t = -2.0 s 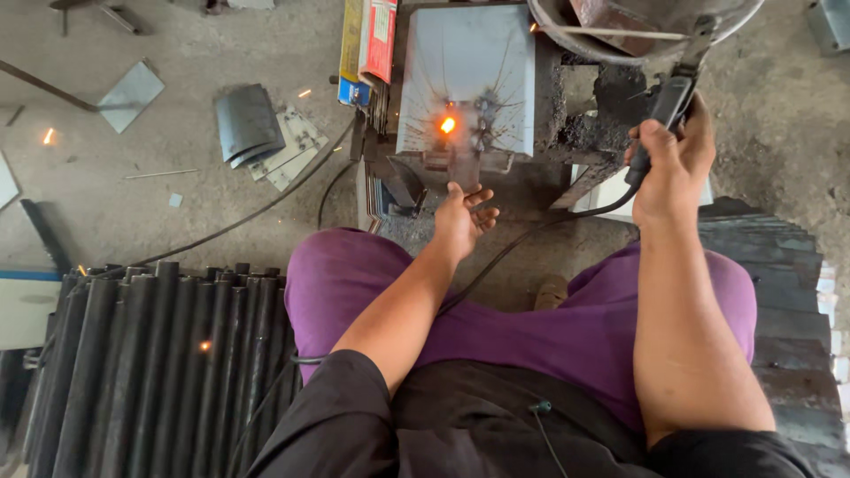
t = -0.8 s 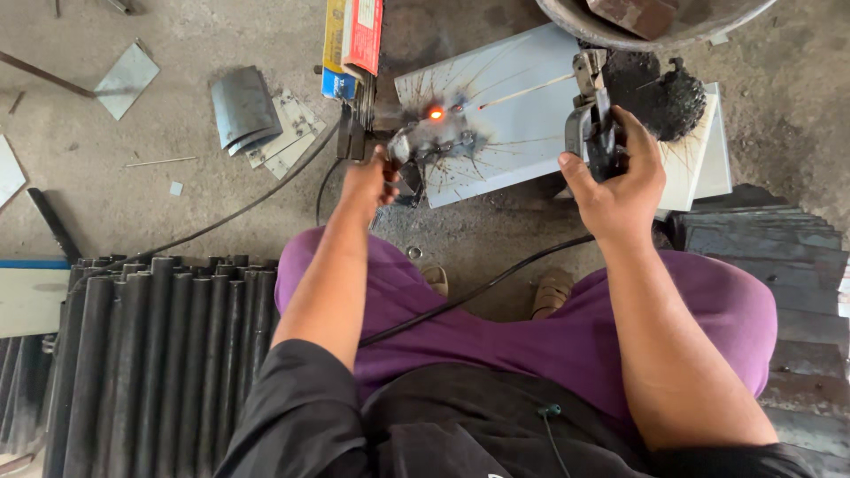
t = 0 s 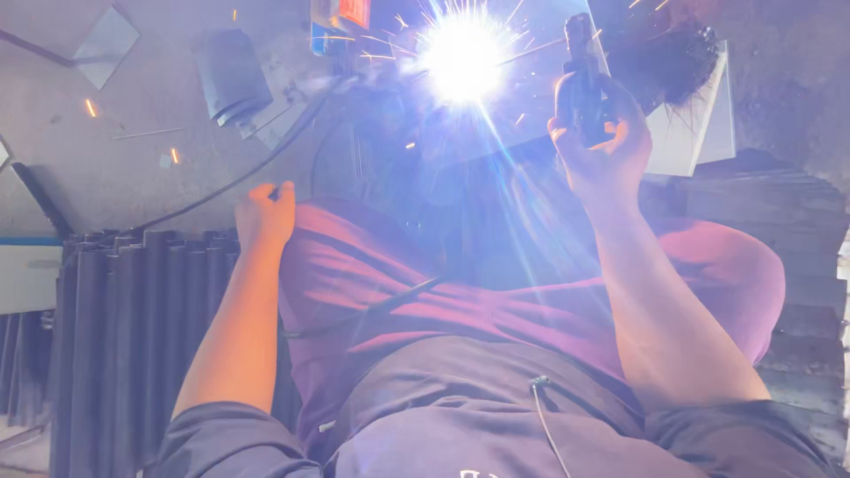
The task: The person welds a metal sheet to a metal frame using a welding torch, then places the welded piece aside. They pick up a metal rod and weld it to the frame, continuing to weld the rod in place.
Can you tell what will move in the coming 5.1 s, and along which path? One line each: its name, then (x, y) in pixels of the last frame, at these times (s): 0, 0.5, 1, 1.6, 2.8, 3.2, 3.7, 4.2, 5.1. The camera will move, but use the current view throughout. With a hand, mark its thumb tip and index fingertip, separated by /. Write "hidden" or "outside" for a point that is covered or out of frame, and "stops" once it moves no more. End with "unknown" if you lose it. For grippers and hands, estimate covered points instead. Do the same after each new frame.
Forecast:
welding torch with cable: (584, 86) (576, 91) (569, 93) (566, 96) (759, 126) (814, 334) (757, 343) hidden hidden
scorched metal sheet with welded strip: (511, 93) (511, 93) (511, 93) (511, 93) (511, 93) (511, 93) (517, 93) (527, 98) (764, 159)
left hand: (286, 183)/(275, 191) (288, 182)/(273, 187) (285, 181)/(276, 191) (284, 177)/(279, 190) (372, 346)/(380, 327) (384, 297)/(378, 280) (396, 132)/(410, 145) (406, 119)/(410, 132) outside
right hand: (561, 128)/(590, 81) (550, 128)/(588, 82) (539, 128)/(581, 79) (538, 132)/(573, 82) (803, 108)/(772, 112) (820, 312)/(789, 298) (765, 324)/(747, 329) (846, 263)/(844, 269) outside

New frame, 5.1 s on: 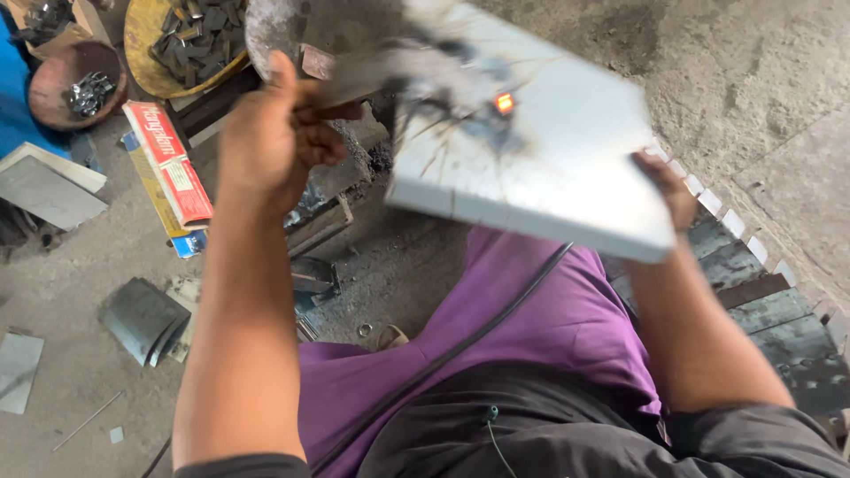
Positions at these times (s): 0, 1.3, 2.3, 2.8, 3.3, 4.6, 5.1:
scorched metal sheet with welded strip: (525, 133) (481, 152) stops
plain light gray metal sheet: hidden hidden (229, 326) (232, 322) (210, 339) (248, 186) (270, 176)
flat dark metal strip: hidden (592, 140) (464, 193) (460, 201) (465, 202) (530, 187) (517, 204)
left hand: (272, 57)/(342, 92) (272, 256)/(282, 258) (293, 333)/(291, 344) (297, 331)/(289, 329) (265, 357)/(265, 356) (313, 238)/(302, 216) (310, 244)/(306, 221)
right hand: (650, 141)/(642, 133) (580, 123)/(579, 135) (466, 202)/(462, 187) (465, 204)/(463, 192) (479, 216)/(474, 195) (524, 196)/(514, 177) (507, 212)/(510, 198)

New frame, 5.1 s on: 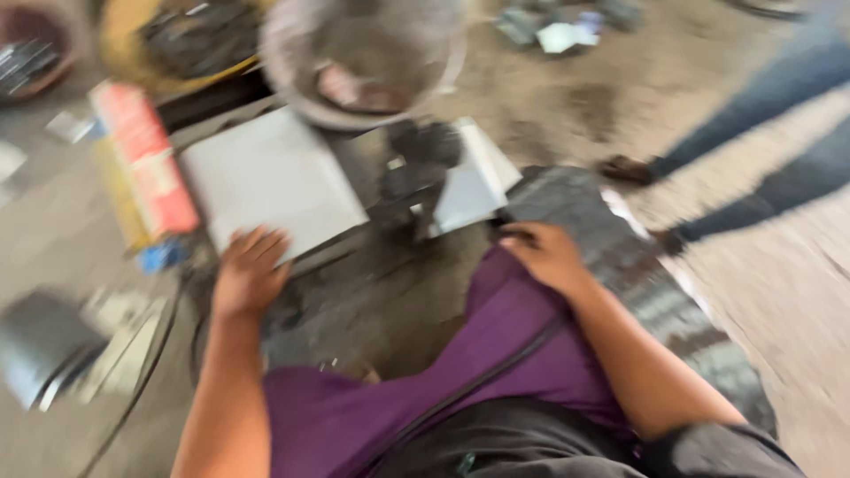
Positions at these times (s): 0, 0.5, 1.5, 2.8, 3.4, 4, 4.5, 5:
hammer with metal rod handle: hidden hidden hidden (635, 110) (441, 241) (246, 256) (345, 240) (453, 223)
left hand: (288, 265)/(286, 240) (278, 251)/(274, 220) (269, 241)/(254, 217) (272, 235)/(251, 215) (386, 265)/(366, 200) (98, 288)/(111, 257) (20, 321)/(76, 326) (102, 306)/(118, 314)
right hand: (506, 243)/(507, 229) (494, 231)/(497, 217) (489, 240)/(489, 226) (684, 87)/(653, 81) (473, 244)/(438, 302) (425, 248)/(417, 169) (458, 158)/(467, 172) (491, 135)/(475, 160)

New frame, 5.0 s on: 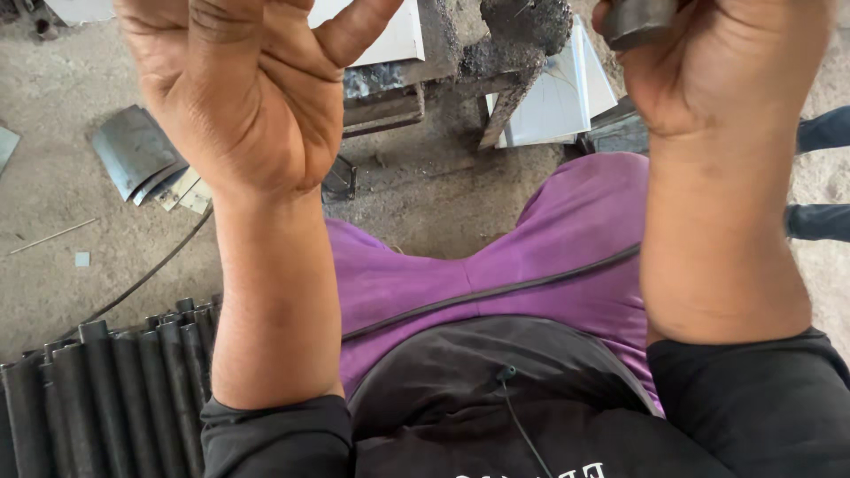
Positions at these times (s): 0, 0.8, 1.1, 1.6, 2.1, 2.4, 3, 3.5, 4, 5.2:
hammer with metal rod handle: (637, 20) (392, 11) (578, 45) (412, 8) (437, 19) (448, 30) (457, 49) (451, 66) (456, 67) (448, 94)
left hand: outside (208, 5)/(227, 2) (203, 6)/(241, 14) (217, 15)/outside (206, 59)/(274, 16) (223, 78)/(285, 24) (255, 75)/(276, 38) (267, 127)/(262, 89) (266, 126)/(262, 86) (287, 141)/(265, 97)
right hand: outside (645, 21)/(635, 32) (628, 29)/(630, 24) outside/(660, 32) (848, 15)/(649, 68) outside/(660, 58) outside/(690, 77) outside/(733, 148) outside/(740, 184) outside/(710, 120)

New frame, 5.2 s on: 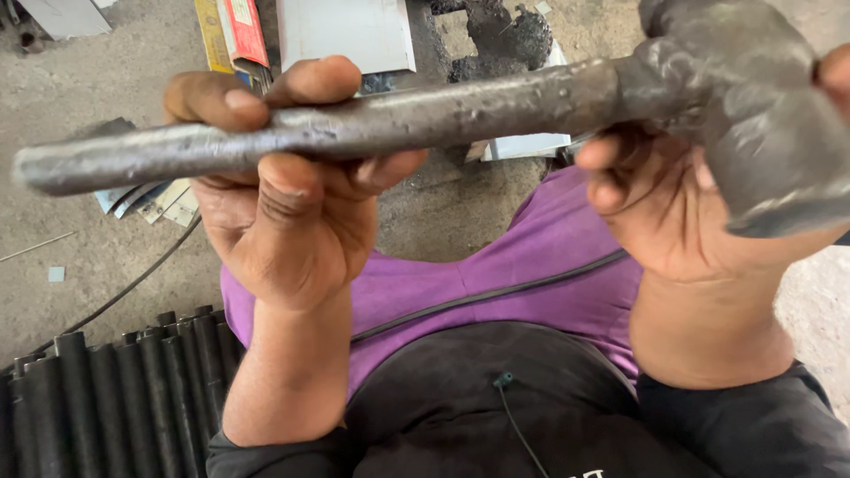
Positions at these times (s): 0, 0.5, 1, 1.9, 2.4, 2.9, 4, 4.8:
welding torch with cable: hidden hidden hidden hidden hidden hidden (742, 250) (761, 111)
hammer with metal rod handle: (445, 114) (384, 161) (541, 162) (525, 167) (507, 171) (443, 117) (412, 140) (399, 146)
left hand: (281, 163)/(256, 117) (205, 214)/(229, 172) (264, 132)/(258, 93) (275, 165)/(282, 141) (297, 139)/(297, 137) (292, 99)/(286, 110) (384, 177)/(366, 170) (377, 175)/(356, 175)
right hand: (846, 99)/(694, 141) (695, 104)/(614, 136) (551, 130)/(562, 77) (538, 142)/(505, 144) (518, 162)/(493, 148) (543, 120)/(542, 129) (721, 231)/(748, 245) (848, 93)/(840, 93)

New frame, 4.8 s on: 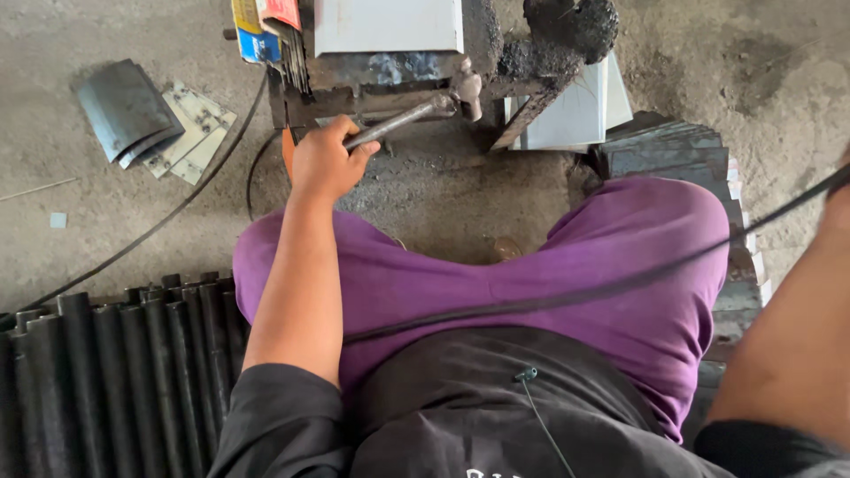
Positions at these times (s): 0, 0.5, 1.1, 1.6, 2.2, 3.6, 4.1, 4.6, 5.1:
welding torch with cable: (757, 140) (806, 9) (558, 165) (520, 171) (522, 164) (525, 152) stops
hammer with metal rod handle: (405, 118) (393, 103) stops
left hand: (377, 145)/(356, 141) (358, 123)/(343, 110) (365, 119)/(358, 101) (350, 122)/(340, 102) stops
right hand: (835, 136)/(828, 135) outside (514, 197)/(580, 130) (493, 203)/(530, 136) (491, 199)/(528, 130) (491, 190)/(530, 119) stops

